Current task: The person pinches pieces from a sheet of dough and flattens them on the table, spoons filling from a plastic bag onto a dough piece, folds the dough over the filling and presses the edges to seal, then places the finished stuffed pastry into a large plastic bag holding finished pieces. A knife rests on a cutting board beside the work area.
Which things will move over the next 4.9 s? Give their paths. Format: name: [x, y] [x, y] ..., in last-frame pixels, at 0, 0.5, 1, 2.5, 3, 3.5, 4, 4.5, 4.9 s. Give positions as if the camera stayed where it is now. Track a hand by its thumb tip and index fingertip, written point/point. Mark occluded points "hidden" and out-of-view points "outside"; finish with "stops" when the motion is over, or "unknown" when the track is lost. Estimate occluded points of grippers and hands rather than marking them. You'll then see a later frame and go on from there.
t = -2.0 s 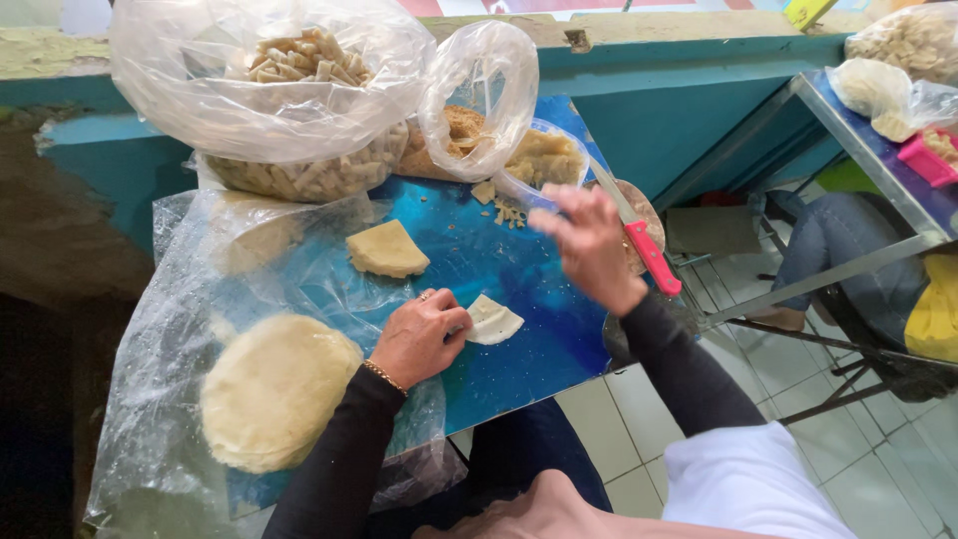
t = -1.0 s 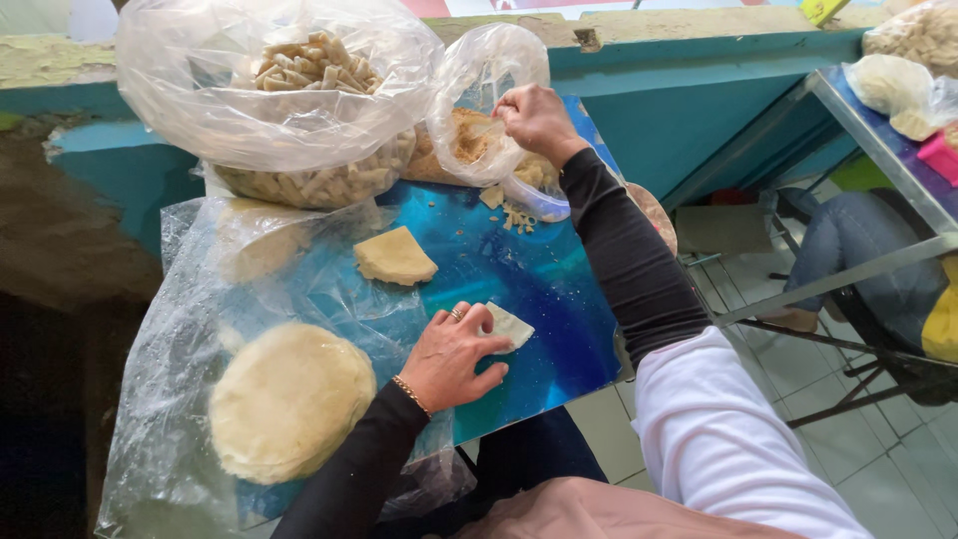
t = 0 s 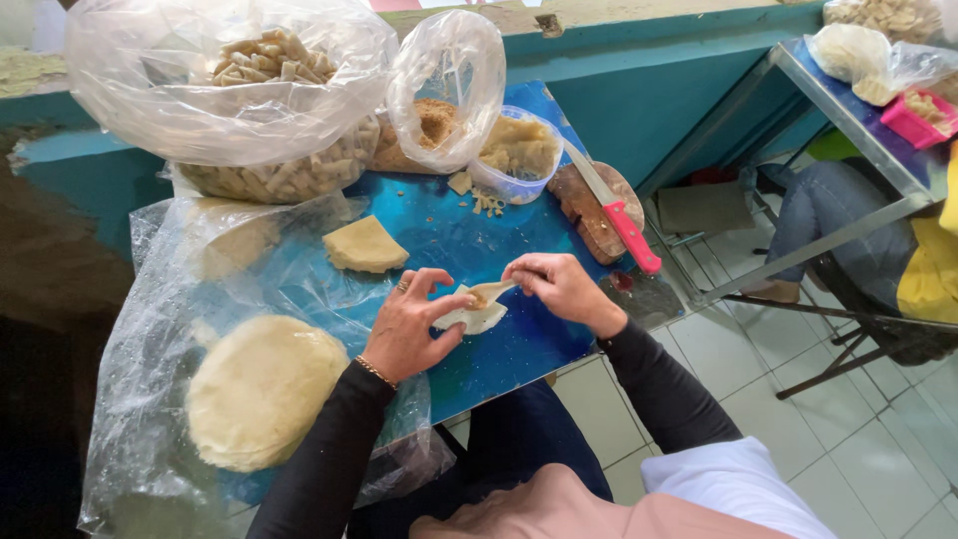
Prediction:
small pale plastic spoon: [488, 292] [489, 297] [502, 229] [446, 129] stops
left hand: [459, 328]/[471, 303] [458, 334]/[467, 311] [463, 339]/[465, 319] [447, 322]/[437, 311] [457, 323]/[448, 317] [461, 333]/[459, 324] [461, 317]/[456, 313] [457, 309]/[450, 308] [463, 323]/[456, 314]
right hand: [514, 276]/[506, 277] [521, 281]/[511, 278] [538, 216]/[526, 221] [501, 315]/[507, 307] [488, 321]/[488, 312] [472, 341]/[471, 315] [466, 314]/[466, 305] [475, 326]/[471, 305] [466, 307]/[466, 302]

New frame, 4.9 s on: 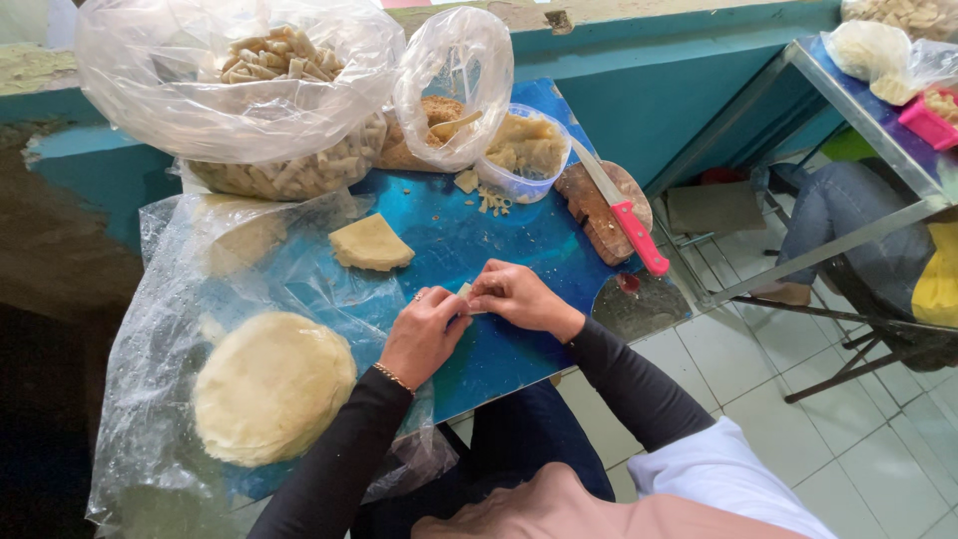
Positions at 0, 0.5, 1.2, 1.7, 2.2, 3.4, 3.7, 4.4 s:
thin pale dough wedge: [467, 301] [466, 298] [469, 292] [448, 217] hidden hidden hidden hidden
thin pale dough wedge: hidden hidden hidden hidden [368, 240] [463, 243] [479, 299] [487, 303]
left hand: [468, 322]/[461, 312] [461, 306]/[456, 298] [461, 294]/[461, 290] [412, 258]/[414, 247] [342, 252]/[331, 223] [391, 260]/[391, 243] [464, 325]/[463, 318] [462, 326]/[459, 322]
right hand: [471, 306]/[471, 300] [471, 304]/[474, 298] [482, 310]/[468, 283] [457, 213]/[451, 205] [374, 263]/[372, 234] [495, 254]/[484, 251] [496, 322]/[481, 304] [529, 206]/[531, 192]

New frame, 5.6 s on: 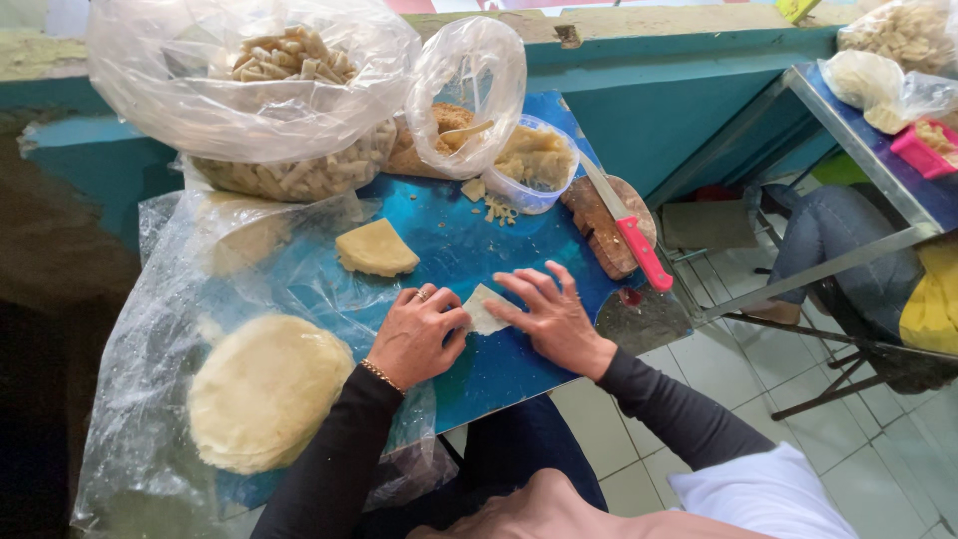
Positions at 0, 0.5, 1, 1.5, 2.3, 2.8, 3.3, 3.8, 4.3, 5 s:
small pale plastic spoon: [464, 135] [464, 135] [478, 117] [492, 180] [493, 295] [499, 280] [458, 117] [460, 132] stops
left hand: [461, 333]/[461, 328] [464, 332]/[456, 331] [466, 330]/[458, 327] [446, 296]/[450, 278] [467, 342]/[480, 312] [469, 335]/[475, 311] [466, 336]/[468, 316] [455, 317]/[446, 314] [458, 317]/[450, 317] [470, 335]/[470, 320]
right hand: [522, 313]/[487, 302] [462, 131]/[480, 123] [495, 100]/[498, 106] [520, 173]/[514, 178] [508, 273]/[505, 270] [519, 257]/[514, 258] [471, 99]/[469, 108] [508, 298]/[514, 293] [507, 308]/[514, 305] [491, 337]/[493, 312]

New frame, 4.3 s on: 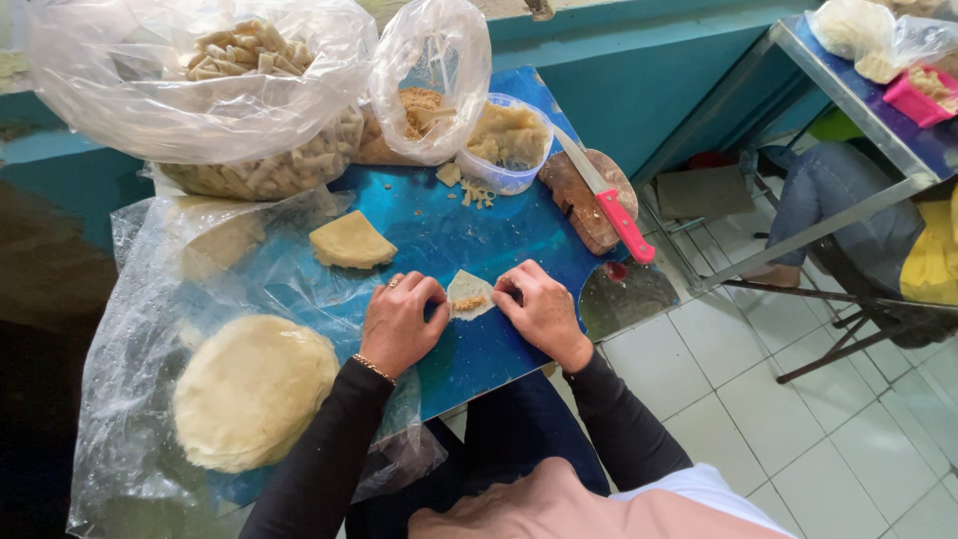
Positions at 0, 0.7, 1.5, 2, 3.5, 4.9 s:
left hand: [446, 305]/[438, 305] [459, 322]/[458, 307] [458, 291]/[452, 288] [461, 294]/[456, 293] [356, 241]/[351, 217] [362, 244]/[359, 241]
right hand: [495, 293]/[501, 289] [479, 323]/[479, 297] [473, 292]/[473, 285] [471, 287]/[470, 280] [419, 99]/[421, 95] [376, 216]/[377, 216]

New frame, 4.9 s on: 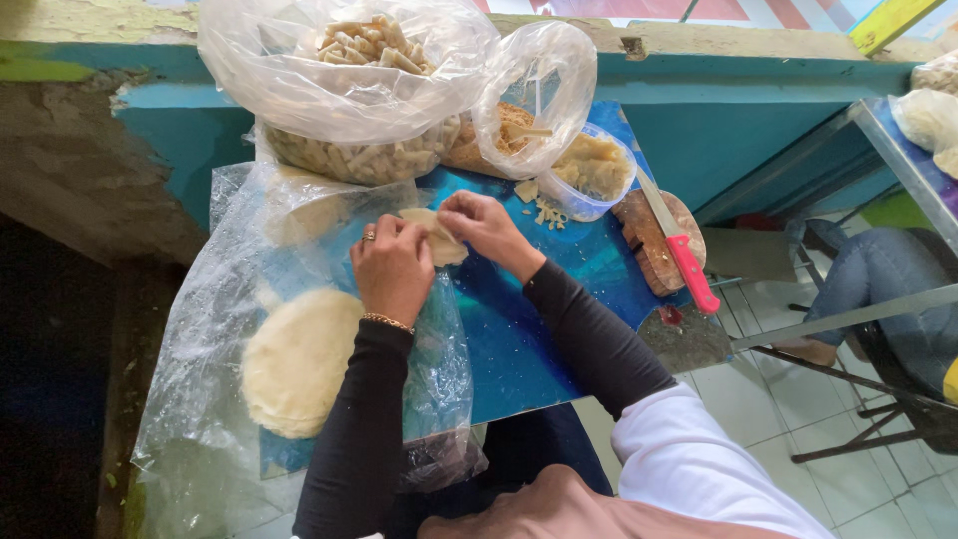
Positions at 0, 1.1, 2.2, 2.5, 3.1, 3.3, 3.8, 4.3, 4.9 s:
small pale plastic spoon: [524, 133] [524, 133] [524, 133] [524, 133] [524, 133] [526, 131] [521, 128] [540, 204] [533, 299]
thin pale dough wedge: [436, 235] [524, 310] stops
left hand: [425, 240]/[423, 237] [500, 321]/[492, 317] [497, 311]/[489, 310] [495, 309]/[488, 310] [500, 313]/[492, 313] [500, 316]/[492, 316] [506, 305]/[499, 306] [490, 276]/[493, 261] [505, 324]/[522, 311]
right hand: [440, 215]/[439, 216] [571, 228]/[580, 186] [546, 305]/[518, 288] [556, 294]/[520, 282] [589, 249]/[566, 245] [544, 141]/[548, 129] [530, 113]/[530, 113] [572, 203]/[563, 208] [557, 289]/[551, 285]

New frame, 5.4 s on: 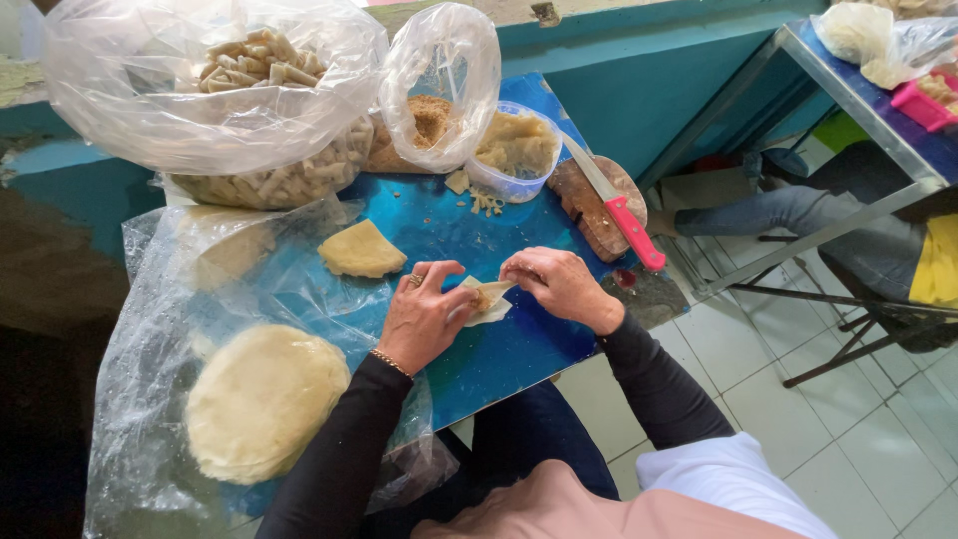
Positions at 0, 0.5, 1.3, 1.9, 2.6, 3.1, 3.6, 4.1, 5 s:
small pale plastic spoon: [489, 292] [489, 295] [492, 149] [443, 112] stops
left hand: [466, 313]/[471, 301] [473, 320]/[476, 308] [466, 323]/[462, 306] [450, 314]/[436, 307] [459, 306]/[452, 299] [467, 321]/[461, 317] [465, 309]/[462, 305] [463, 300]/[455, 296] [464, 298]/[461, 294]
right hand: [514, 278]/[507, 272] [512, 279]/[506, 275] [522, 136]/[513, 142] [498, 260]/[508, 260] [493, 316]/[499, 292] [485, 330]/[477, 310] [477, 305]/[481, 297] [474, 303]/[476, 296] [476, 303]/[477, 288]

